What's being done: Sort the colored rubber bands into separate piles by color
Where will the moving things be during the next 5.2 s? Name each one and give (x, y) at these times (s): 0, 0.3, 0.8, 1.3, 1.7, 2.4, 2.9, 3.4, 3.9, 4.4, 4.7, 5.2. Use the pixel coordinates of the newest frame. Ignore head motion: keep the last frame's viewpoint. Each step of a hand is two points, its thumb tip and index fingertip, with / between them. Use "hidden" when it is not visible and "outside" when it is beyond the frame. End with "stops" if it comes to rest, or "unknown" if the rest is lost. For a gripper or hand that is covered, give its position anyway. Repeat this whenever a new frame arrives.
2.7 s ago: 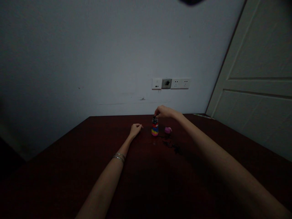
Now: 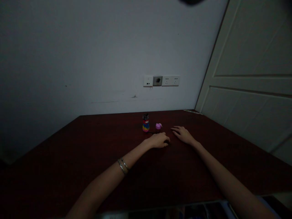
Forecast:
small bunch of black rubber bands: (168, 143) (168, 143) (167, 140) (157, 121) (147, 113) (146, 113) hidden hidden hidden hidden hidden hidden
left hand: (168, 145)/(170, 143) (166, 142)/(168, 143) (166, 139)/(167, 139) (156, 120)/(158, 120) (145, 112)/(147, 113) (148, 111)/(147, 113) (133, 111)/(135, 116) (129, 119)/(132, 125) stops
right hand: (173, 132)/(171, 129) (174, 132)/(171, 129) (174, 132)/(171, 129) (173, 132)/(171, 129) (173, 132)/(171, 129) (173, 132)/(171, 130) (173, 130)/(171, 127) (153, 113)/(148, 113) (146, 110)/(146, 116) (141, 110)/(146, 117) (139, 111)/(145, 118) (142, 107)/(146, 115)

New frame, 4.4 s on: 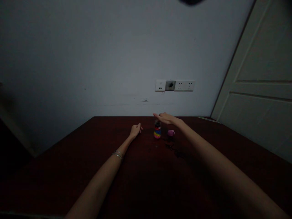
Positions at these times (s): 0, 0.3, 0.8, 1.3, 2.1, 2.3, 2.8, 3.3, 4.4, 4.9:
left hand: (140, 123)/(143, 130) (141, 123)/(143, 130) (141, 124)/(143, 130) (138, 129)/(139, 132) (151, 149)/(150, 150) (157, 146)/(156, 147) (160, 141)/(159, 143) (156, 142)/(156, 142) (160, 142)/(160, 143) (166, 145)/(167, 145)
right hand: (153, 115)/(158, 122) (151, 116)/(156, 123) (155, 111)/(158, 120) (179, 122)/(178, 124) (175, 139)/(171, 138) (174, 139)/(171, 139) (172, 139)/(169, 139) (165, 138)/(161, 138) (173, 141)/(167, 140) (177, 143)/(173, 143)

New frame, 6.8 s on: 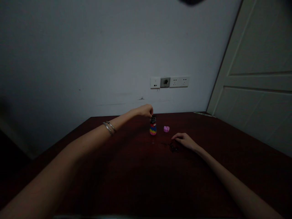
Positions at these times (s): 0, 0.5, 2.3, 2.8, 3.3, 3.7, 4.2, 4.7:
small bunch of black rubber bands: (174, 148) (174, 148) (174, 148) (174, 148) (171, 147) (170, 146) (170, 144) (158, 119)
left hand: (150, 116)/(151, 116) (150, 117)/(152, 117) (145, 115)/(147, 115) (138, 128)/(140, 128) (139, 128)/(141, 129) stops
right hand: (176, 139)/(172, 140) (176, 139)/(172, 140) (176, 149)/(170, 140) (174, 148)/(171, 144) (173, 151)/(170, 147) (173, 147)/(171, 147) (172, 144)/(171, 145) (160, 119)/(158, 119)

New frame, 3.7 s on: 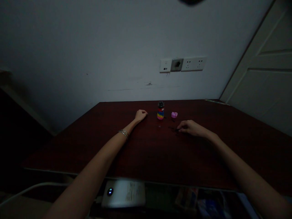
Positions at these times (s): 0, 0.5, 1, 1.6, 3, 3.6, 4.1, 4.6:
small bunch of black rubber bands: (177, 130) (177, 128) (166, 103) (160, 101) (161, 103) hidden hidden hidden
left hand: (146, 114)/(148, 114) (146, 114)/(148, 115) (146, 114)/(148, 115) (146, 114)/(148, 115) (165, 108)/(163, 107) stops
right hand: (179, 131)/(177, 131) (179, 128)/(177, 129) (168, 104)/(166, 104) (162, 102)/(159, 102) (161, 102)/(160, 102) (157, 95)/(162, 103) unknown

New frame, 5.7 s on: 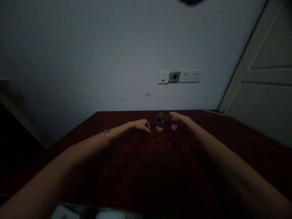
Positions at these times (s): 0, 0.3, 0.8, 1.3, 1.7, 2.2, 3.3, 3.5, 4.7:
left hand: (150, 134)/(149, 131) (153, 139)/(155, 137) (157, 138)/(159, 139) (160, 139)/(157, 139) (156, 139)/(153, 137) (161, 138)/(162, 138) (170, 140)/(171, 140) (167, 136)/(173, 136) (178, 150)/(176, 142)
right hand: (171, 122)/(168, 122) (170, 124)/(166, 124) (173, 121)/(168, 120) (174, 130)/(168, 130) (166, 131)/(161, 128) (171, 130)/(165, 129) (179, 139)/(174, 140) (186, 143)/(179, 140) (184, 143)/(180, 139)

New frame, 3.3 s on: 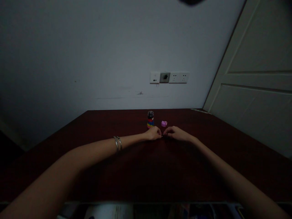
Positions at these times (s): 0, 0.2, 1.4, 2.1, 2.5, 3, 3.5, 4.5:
clump of black rubber bands: (165, 138) (165, 138) (166, 139) (165, 139) (154, 112) (151, 109) (151, 112) (151, 112)
left hand: (160, 136)/(161, 137) (158, 133)/(163, 133) (167, 145)/(166, 139) (162, 141)/(163, 140) (153, 113)/(153, 114) (150, 111)/(151, 111) (150, 112)/(151, 111) (150, 112)/(150, 113)
right hand: (168, 135)/(164, 136) (174, 139)/(168, 136) (172, 139)/(169, 136) (173, 139)/(170, 137) (173, 138)/(170, 137) (173, 138)/(170, 137) (173, 138)/(169, 136) (156, 118)/(152, 112)

